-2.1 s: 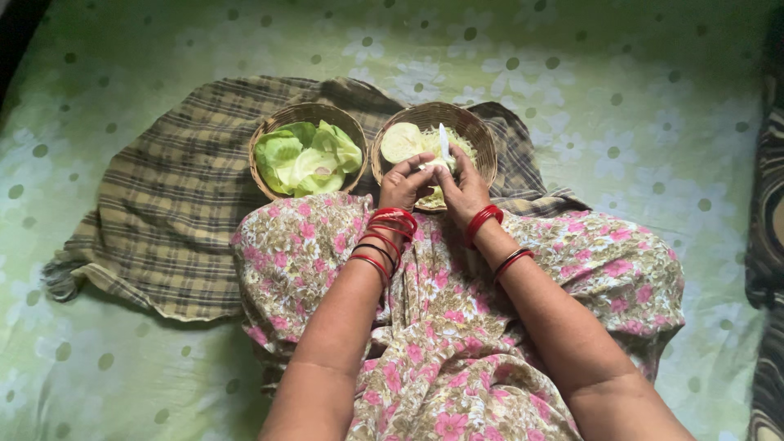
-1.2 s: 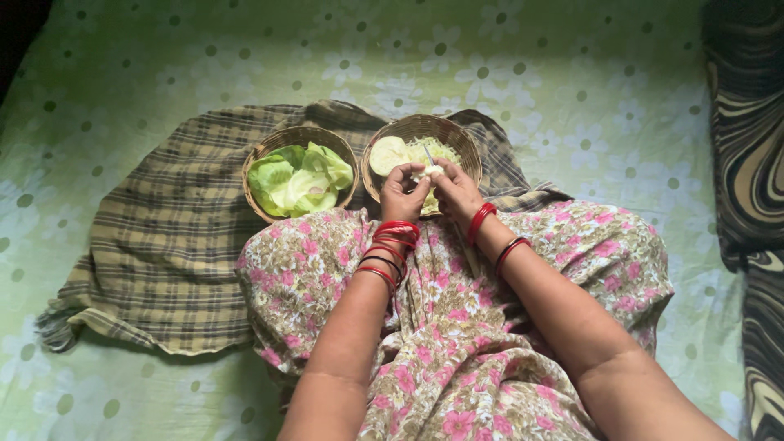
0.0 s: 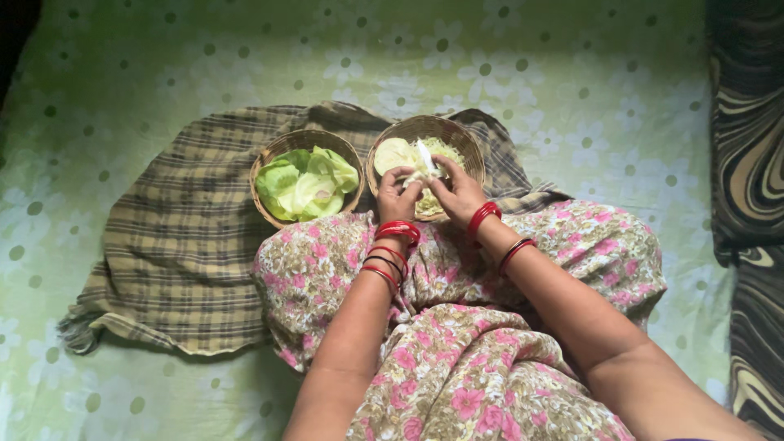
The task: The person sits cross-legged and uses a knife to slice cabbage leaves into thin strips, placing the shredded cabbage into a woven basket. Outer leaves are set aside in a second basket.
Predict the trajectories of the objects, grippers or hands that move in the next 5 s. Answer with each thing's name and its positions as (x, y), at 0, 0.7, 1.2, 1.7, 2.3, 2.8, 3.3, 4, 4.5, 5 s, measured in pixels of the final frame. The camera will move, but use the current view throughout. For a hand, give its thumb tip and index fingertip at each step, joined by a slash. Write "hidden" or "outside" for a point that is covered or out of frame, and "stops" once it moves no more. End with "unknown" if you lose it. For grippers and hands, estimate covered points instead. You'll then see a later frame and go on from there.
small kitchen knife: (428, 160) (429, 160) (432, 158) (430, 159) (438, 158) (446, 175) (441, 159) (438, 159) (447, 175) (442, 156)
small pale cabbage piece: (418, 178) (424, 182) (426, 183) (425, 186) (431, 180) (423, 177) (429, 172) (431, 172) (428, 174) (437, 171)
left hand: (417, 183)/(410, 172) (426, 185)/(426, 166) (432, 187)/(432, 171) (429, 192)/(432, 175) (430, 186)/(430, 168) (421, 179)/(418, 169) (430, 177)/(426, 167) (433, 179)/(429, 166) (430, 178)/(426, 164) (425, 171)/(431, 161)
right hand: (428, 178)/(433, 150) (432, 174)/(436, 157) (434, 172)/(438, 156) (434, 173)/(437, 155) (444, 164)/(441, 160) (453, 176)/(446, 168) (444, 165)/(446, 183) (441, 169)/(446, 191) (447, 165)/(458, 193) (434, 183)/(453, 178)

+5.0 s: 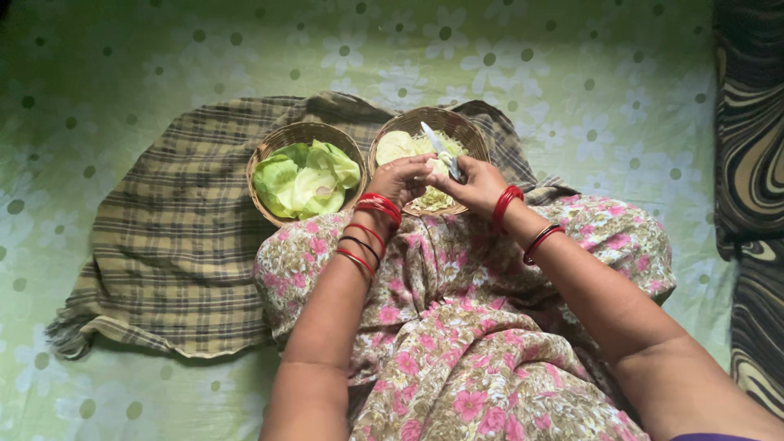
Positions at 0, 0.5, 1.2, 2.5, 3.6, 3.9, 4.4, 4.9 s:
small kitchen knife: (442, 152) (440, 152) (433, 160) (440, 153) (449, 145) stops
right hand: (434, 180)/(452, 175) (433, 178)/(458, 180) (434, 174)/(460, 194) (445, 162)/(455, 188) (449, 160)/(457, 185) (452, 156)/(454, 172) (460, 140)/(455, 167) (457, 156)/(455, 159)

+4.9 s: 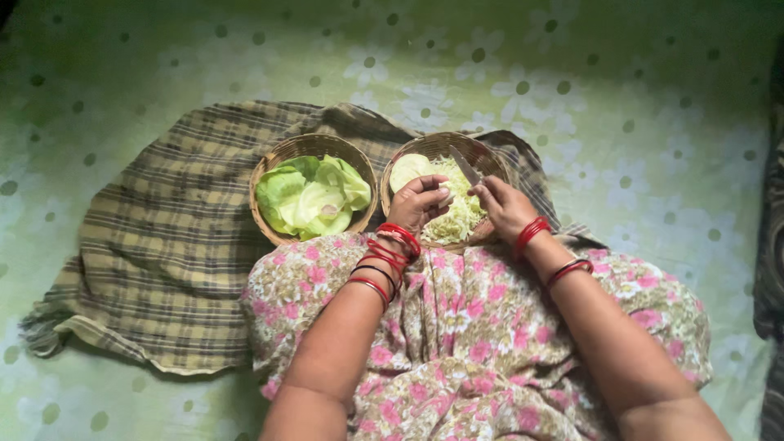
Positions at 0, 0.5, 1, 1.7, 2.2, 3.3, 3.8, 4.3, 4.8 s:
small kitchen knife: (468, 172) (458, 155) (460, 149) (456, 152) (456, 151) (452, 154) (461, 160) (470, 156) (477, 152)
small pale cabbage piece: (445, 187) (451, 178) (454, 176) (446, 178) (449, 179) (451, 179) (451, 176) (461, 182) (453, 182)
right hand: (477, 189)/(474, 190) (458, 183)/(471, 139) (457, 185)/(468, 138) (460, 179)/(454, 149) (455, 187)/(458, 146) (455, 187)/(456, 148) (470, 171)/(457, 148) (465, 175)/(474, 182) (468, 172)/(469, 177)

